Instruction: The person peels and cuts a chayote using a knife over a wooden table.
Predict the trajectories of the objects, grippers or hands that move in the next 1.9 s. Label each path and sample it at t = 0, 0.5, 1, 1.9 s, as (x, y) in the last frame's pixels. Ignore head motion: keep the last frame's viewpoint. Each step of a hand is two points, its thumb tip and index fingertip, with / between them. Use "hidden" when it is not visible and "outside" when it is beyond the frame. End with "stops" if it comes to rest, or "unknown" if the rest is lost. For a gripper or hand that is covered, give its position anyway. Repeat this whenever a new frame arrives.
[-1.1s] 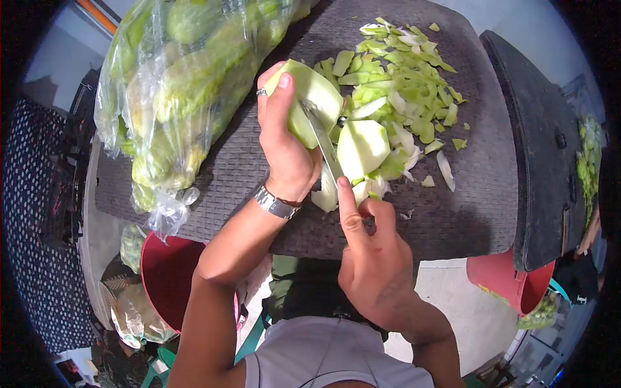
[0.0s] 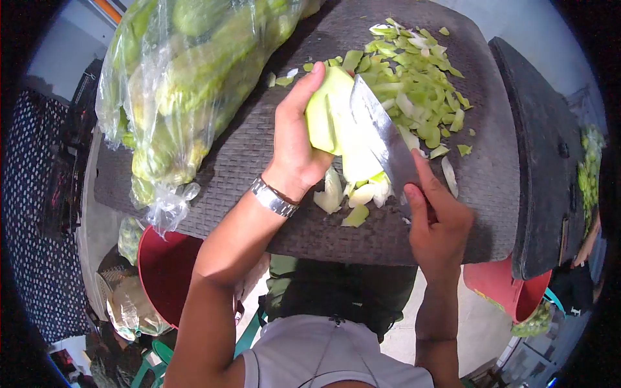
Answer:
peeled chayote half: (332, 110) (340, 115) (338, 119) (354, 110)
kitchen knife with a wide steel blade: (388, 148) (374, 165) (378, 169) (387, 55)
left hand: (315, 66)/(352, 73) (328, 72)/(364, 87) (331, 73)/(362, 84) (350, 81)/(359, 78)
right hand: (413, 189)/(417, 153) (400, 201)/(403, 168) (396, 200)/(396, 171) (366, 109)/(405, 67)

